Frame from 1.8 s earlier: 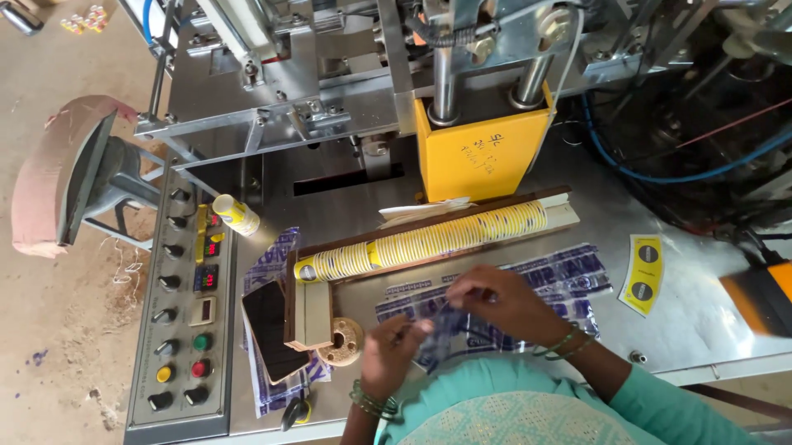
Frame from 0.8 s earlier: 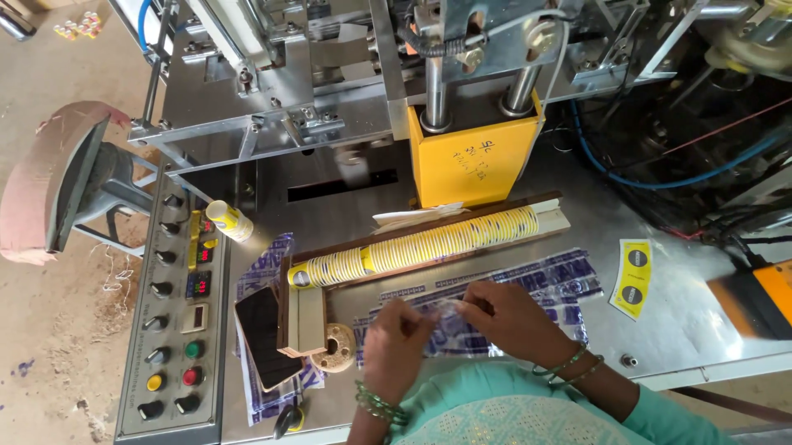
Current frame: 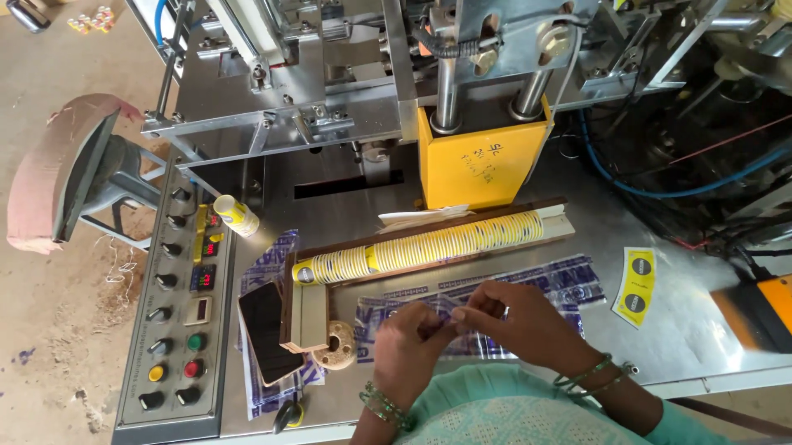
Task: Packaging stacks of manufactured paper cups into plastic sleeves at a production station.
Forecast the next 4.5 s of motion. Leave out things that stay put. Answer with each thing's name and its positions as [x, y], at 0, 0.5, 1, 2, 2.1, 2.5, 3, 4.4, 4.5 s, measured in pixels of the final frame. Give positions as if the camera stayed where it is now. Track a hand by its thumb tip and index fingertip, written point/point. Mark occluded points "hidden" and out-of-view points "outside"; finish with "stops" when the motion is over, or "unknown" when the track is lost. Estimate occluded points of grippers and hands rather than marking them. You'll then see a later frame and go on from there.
long stack of yellow paper cups: [372, 258] [372, 258] [372, 258] [375, 260] [376, 260] [375, 259] [369, 260] [464, 358] [477, 366]
stack of yellow paper cups: [497, 232] [497, 232] [497, 232] [494, 226] [494, 227] [493, 225] [483, 232] [523, 241] [523, 241]
clear plastic sleeve with purple print: [452, 324] [460, 329] [469, 323] [474, 317] [474, 318] [472, 318] [469, 321] [401, 320] [399, 318]
left hand: [458, 327]/[431, 339] [450, 310]/[451, 306] [407, 294]/[407, 298] [443, 297]/[440, 302] [442, 297]/[439, 303] [440, 297]/[437, 304] [436, 298]/[431, 308] [394, 263]/[397, 253] [387, 251]/[386, 242]
right hand: [460, 316]/[470, 321] [465, 317]/[478, 322] [470, 270]/[477, 270] [453, 263]/[455, 227] [451, 262]/[454, 226] [452, 261]/[453, 225] [469, 257]/[478, 221] [431, 326]/[413, 251] [446, 330]/[427, 257]

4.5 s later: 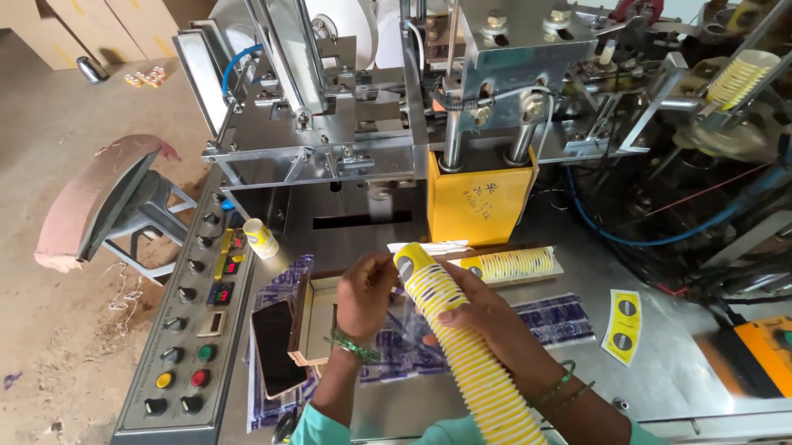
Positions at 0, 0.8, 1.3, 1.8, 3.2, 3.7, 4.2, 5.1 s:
long stack of yellow paper cups: [468, 352] [480, 376] [480, 388] [475, 391] [627, 376] [638, 371] [645, 367] [690, 410]
clear plastic sleeve with purple print: [402, 328] [430, 276] [450, 267] [444, 326] [654, 366] [684, 362] [707, 359] [679, 407]
left hand: [395, 269]/[395, 261] [426, 281]/[429, 269] [443, 298]/[453, 283] [460, 386]/[461, 379] [528, 410]/[525, 361] [457, 333]/[456, 319] [652, 430]/[627, 308] [533, 293]/[550, 285]
right hand: [444, 317]/[430, 266] [467, 351]/[460, 305] [467, 345]/[463, 308] [513, 444]/[495, 379] outside unknown

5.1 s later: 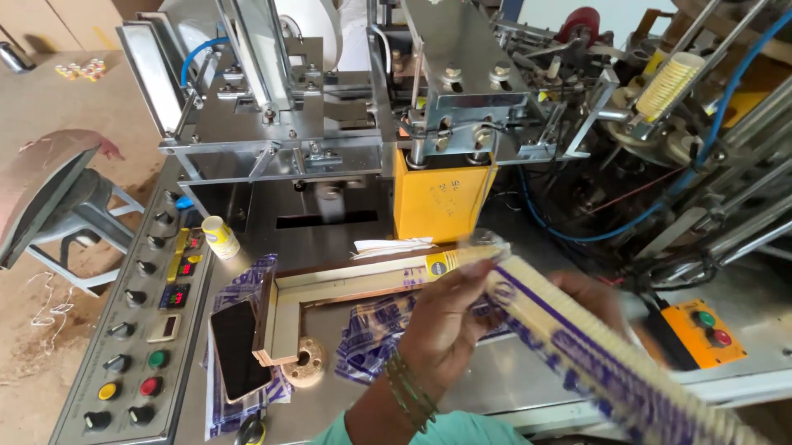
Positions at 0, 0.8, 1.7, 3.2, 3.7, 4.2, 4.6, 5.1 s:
long stack of yellow paper cups: [606, 365] [491, 351] [455, 378] [179, 428] outside hidden hidden hidden
stack of yellow paper cups: [460, 258] [460, 258] [460, 258] hidden [325, 293] stops
clear plastic sleeve with purple print: [600, 368] [488, 344] [458, 369] [179, 428] outside hidden hidden hidden
clear plastic sleeve with purple print: [369, 344] [369, 344] [369, 344] [369, 344] [369, 344] [369, 344] [379, 362] [386, 350]
left hand: [481, 275]/[497, 268] [484, 318]/[480, 300] [476, 336]/[471, 336] outside outside outside [357, 421]/[350, 396] [371, 413]/[359, 384]
right hand: [542, 323]/[540, 299] [535, 280]/[517, 280] [495, 326]/[500, 302] unknown

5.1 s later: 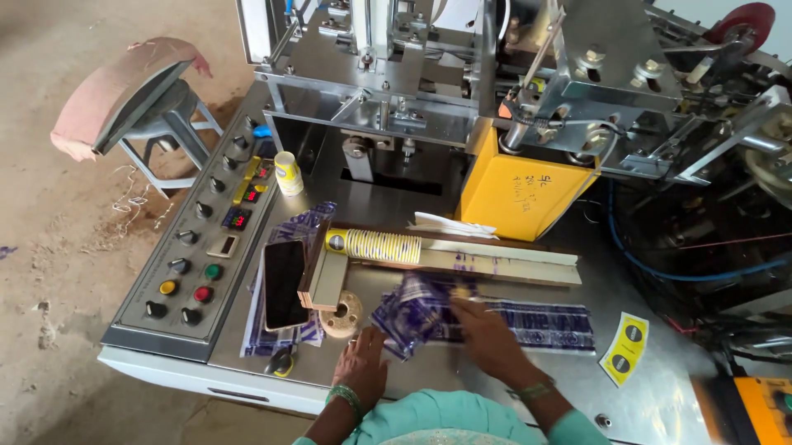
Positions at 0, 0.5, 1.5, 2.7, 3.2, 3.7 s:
clear plastic sleeve with purple print: [417, 311] [483, 330] [442, 327] [733, 385] [542, 357] [522, 361]
left hand: [388, 365]/[383, 335] [383, 348]/[389, 336] [394, 355]/[395, 343] [456, 287]/[453, 281] [531, 335]/[531, 328] [529, 352]/[495, 349]
right hand: [473, 331]/[456, 303] [579, 370]/[566, 358] [528, 312]/[530, 305] outside [567, 373]/[555, 338] [530, 339]/[535, 332]

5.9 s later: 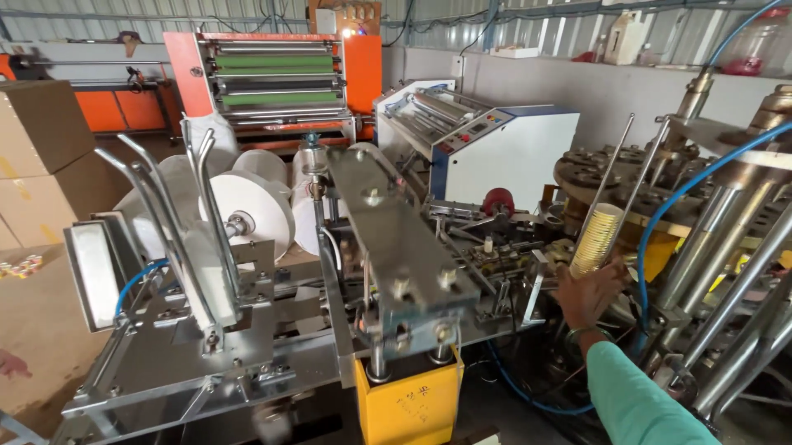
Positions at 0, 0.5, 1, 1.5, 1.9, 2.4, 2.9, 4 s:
stack of yellow paper cups: [596, 240] [651, 137] [546, 306] outside outside outside outside outside
right hand: [561, 264]/[619, 253] [658, 160]/[679, 154] [534, 339]/[554, 321] outside outside outside outside outside

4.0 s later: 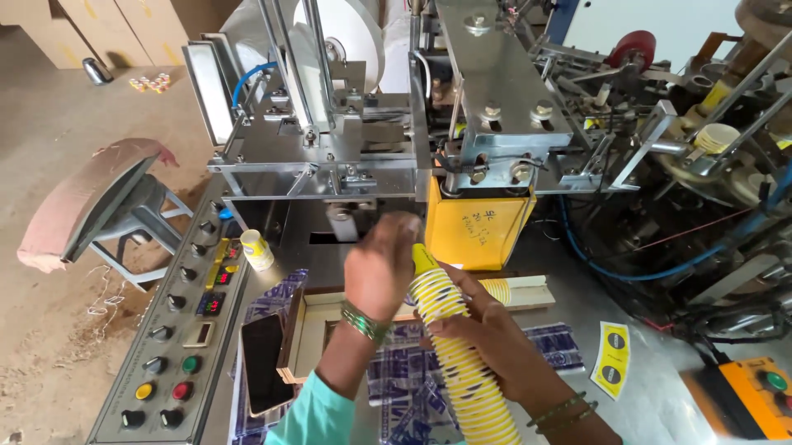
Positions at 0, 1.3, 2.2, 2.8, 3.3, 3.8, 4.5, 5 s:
stack of yellow paper cups: [460, 352] [443, 345] [590, 429] [476, 444] outside outside outside outside
clear plastic sleeve with purple print: [406, 266] [462, 334] [582, 398] [479, 393] [493, 406] [526, 382] outside outside
left hand: [406, 230]/[409, 223] [548, 417]/[534, 339] [481, 335]/[497, 327] [504, 360]/[500, 342] [477, 351]/[490, 352] [515, 399]/[519, 365] outside outside
right hand: [437, 325]/[434, 267] [536, 358]/[534, 351] [537, 335]/[525, 327] [526, 343]/[516, 349] [522, 335]/[507, 329] [589, 294]/[579, 286] unknown

